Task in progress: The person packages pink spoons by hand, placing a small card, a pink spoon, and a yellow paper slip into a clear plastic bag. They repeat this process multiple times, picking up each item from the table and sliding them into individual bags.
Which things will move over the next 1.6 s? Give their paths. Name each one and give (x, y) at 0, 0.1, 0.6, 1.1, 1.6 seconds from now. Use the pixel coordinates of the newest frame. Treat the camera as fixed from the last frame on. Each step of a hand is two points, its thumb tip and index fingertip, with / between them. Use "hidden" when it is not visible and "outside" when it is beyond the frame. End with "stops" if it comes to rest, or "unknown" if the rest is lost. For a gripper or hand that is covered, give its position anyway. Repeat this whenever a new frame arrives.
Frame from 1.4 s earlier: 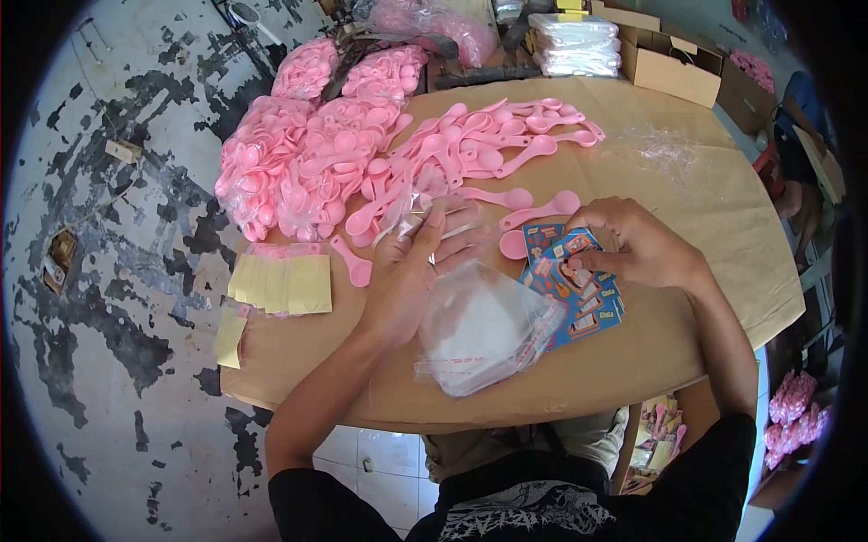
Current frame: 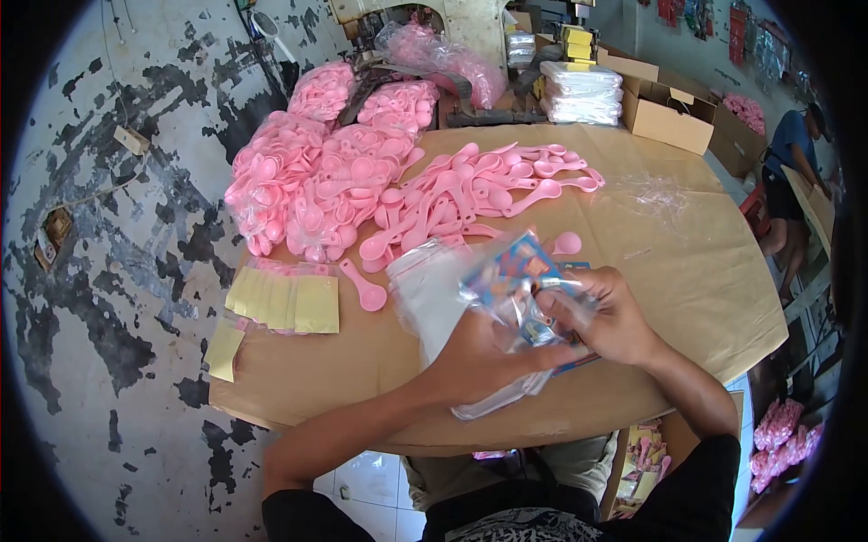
clear plastic bag: (522, 291) (540, 291) (530, 308) (442, 257) (442, 247)
blue printed card: (513, 275) (519, 289) (490, 308) (387, 262) (395, 251)
pink plastic spoon: (559, 245) (559, 245) (559, 245) (560, 226) (561, 210)
left hand: (548, 316)/(542, 240) (483, 260)/(531, 226) (550, 333)/(547, 271) (464, 270)/(431, 212) (466, 273)/(436, 209)
right hand: (542, 311)/(530, 295) (540, 306)/(529, 290) (535, 309)/(521, 291) (571, 222)/(552, 238) (564, 221)/(564, 215)

